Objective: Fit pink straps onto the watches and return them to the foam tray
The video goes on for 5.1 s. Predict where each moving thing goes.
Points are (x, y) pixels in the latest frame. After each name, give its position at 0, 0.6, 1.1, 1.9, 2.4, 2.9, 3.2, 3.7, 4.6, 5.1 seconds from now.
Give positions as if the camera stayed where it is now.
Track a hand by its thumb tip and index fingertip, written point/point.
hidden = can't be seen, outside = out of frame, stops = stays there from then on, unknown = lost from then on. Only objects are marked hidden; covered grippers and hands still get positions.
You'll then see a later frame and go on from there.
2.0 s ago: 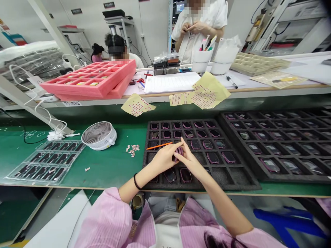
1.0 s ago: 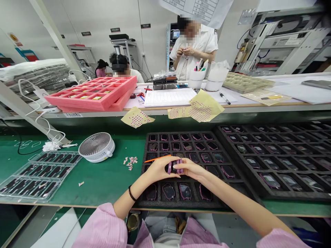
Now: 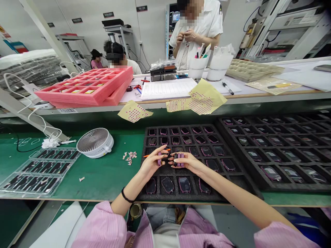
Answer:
stack of purple watch cases: (178, 161) (177, 162) (177, 162) (176, 164) (178, 165) (184, 165) stops
purple watch case: (160, 161) (152, 164) stops
stack of purple watch cases: hidden hidden hidden hidden hidden hidden hidden (206, 167) (232, 163) (210, 181)
left hand: (163, 156)/(166, 146) (155, 164)/(158, 156) (155, 168)/(158, 159) (154, 167)/(155, 161) (178, 179)/(179, 157) (187, 174)/(190, 158) (175, 173)/(176, 159) (203, 167)/(206, 162) (230, 168)/(235, 158) (208, 186)/(211, 179)
right hand: (174, 161)/(171, 155) (173, 164)/(169, 158) (172, 165)/(169, 158) (172, 166)/(169, 159) (175, 168)/(168, 161) (200, 156)/(194, 156) (198, 159)/(193, 149) (197, 187)/(191, 172) (249, 199)/(240, 187) (243, 194)/(233, 184)

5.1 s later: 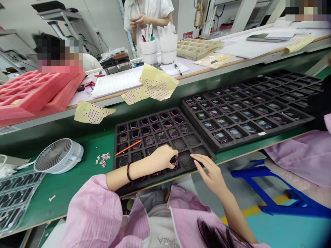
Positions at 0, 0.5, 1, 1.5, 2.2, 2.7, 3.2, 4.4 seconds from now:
stack of purple watch cases: (174, 161) (168, 165) (157, 171) (135, 170) (129, 167) (129, 167) (127, 168) (128, 185)
small pink strap piece: hidden hidden hidden hidden (106, 158) (121, 166) (118, 167) hidden
left hand: (173, 165)/(175, 159) (166, 168)/(168, 163) (156, 176)/(159, 167) (135, 178)/(138, 165) (106, 160)/(107, 162) (122, 167)/(120, 172) (121, 168)/(118, 173) (120, 197)/(122, 186)
right hand: (196, 163)/(189, 157) (191, 162)/(184, 158) (169, 164)/(164, 160) (126, 172)/(129, 159) (128, 161)/(126, 155) (126, 166)/(127, 151) (125, 170)/(126, 154) (124, 182)/(121, 166)

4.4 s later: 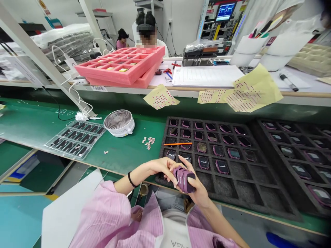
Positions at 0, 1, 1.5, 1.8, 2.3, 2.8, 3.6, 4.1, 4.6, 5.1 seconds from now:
stack of purple watch cases: (185, 179) (192, 165) (195, 166) (198, 167) (196, 166) (191, 163) (193, 163) (197, 163) (191, 163) (193, 162)
small pink strap piece: hidden (165, 148) (188, 159) (191, 160) hidden hidden hidden hidden hidden hidden
left hand: (178, 187)/(174, 176) (165, 149)/(162, 148) (188, 159)/(186, 159) (190, 164)/(192, 156) (186, 180)/(189, 161) (149, 148)/(148, 147) (186, 158)/(187, 155) (190, 162)/(193, 154) (187, 170)/(190, 161) (151, 140)/(152, 140)
right hand: (186, 176)/(177, 156) (197, 161)/(196, 142) (195, 165)/(204, 146) (198, 166)/(211, 148) (195, 166)/(206, 147) (193, 159)/(198, 143) (194, 161)/(202, 144) (197, 162)/(208, 145) (191, 160)/(200, 145) (194, 158)/(199, 144)

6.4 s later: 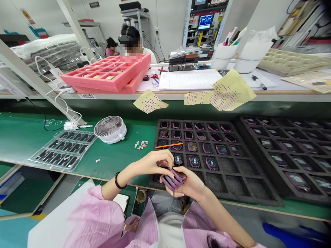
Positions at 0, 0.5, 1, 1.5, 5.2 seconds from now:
stack of purple watch cases: (174, 178) (176, 180) (183, 162) (182, 165) (215, 165)
left hand: (174, 178)/(171, 171) (174, 180)/(176, 169) (179, 163)/(187, 155) (188, 174)/(190, 160) unknown
right hand: (173, 168)/(165, 178) (172, 170)/(163, 164) (177, 162)/(188, 141) (182, 167)/(176, 158) (206, 168)/(206, 157)

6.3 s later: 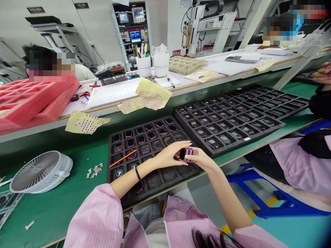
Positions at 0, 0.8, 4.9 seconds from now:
stack of purple watch cases: (188, 154) (180, 164) hidden
left hand: (189, 166)/(193, 146) (185, 175)/(178, 158) unknown
right hand: (184, 156)/(181, 150) (182, 147)/(181, 147) unknown

